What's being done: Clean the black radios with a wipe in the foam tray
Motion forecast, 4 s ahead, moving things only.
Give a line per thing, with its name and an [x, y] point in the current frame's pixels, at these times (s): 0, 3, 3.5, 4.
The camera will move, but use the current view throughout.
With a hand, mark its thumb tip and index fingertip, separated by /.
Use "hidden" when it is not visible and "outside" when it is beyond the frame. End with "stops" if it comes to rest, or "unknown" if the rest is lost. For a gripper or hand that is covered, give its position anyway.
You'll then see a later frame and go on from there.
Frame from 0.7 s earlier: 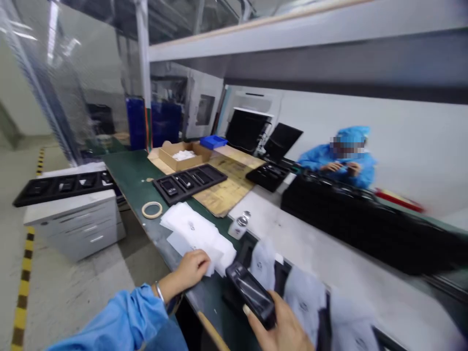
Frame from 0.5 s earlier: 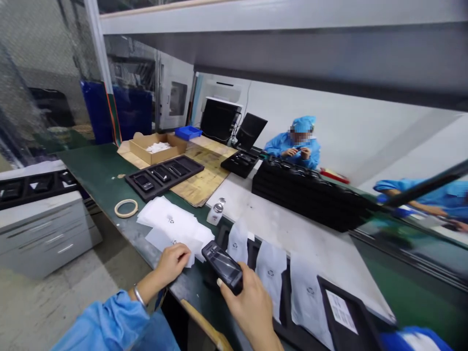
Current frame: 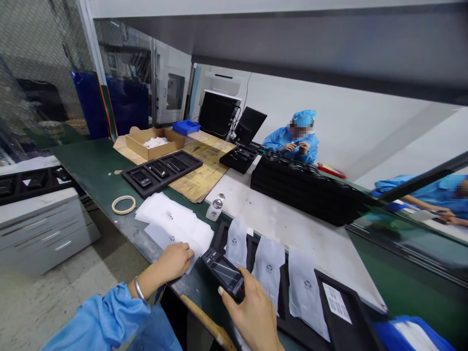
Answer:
black handheld radio: [223, 274] [185, 250] hidden hidden
translucent white bag: [167, 242] [157, 262] hidden hidden
left hand: [190, 260]/[189, 263] [194, 262]/[180, 231] unknown
right hand: [228, 285]/[238, 268] [195, 222]/[190, 213] [145, 195]/[149, 189] [182, 225]/[186, 237]

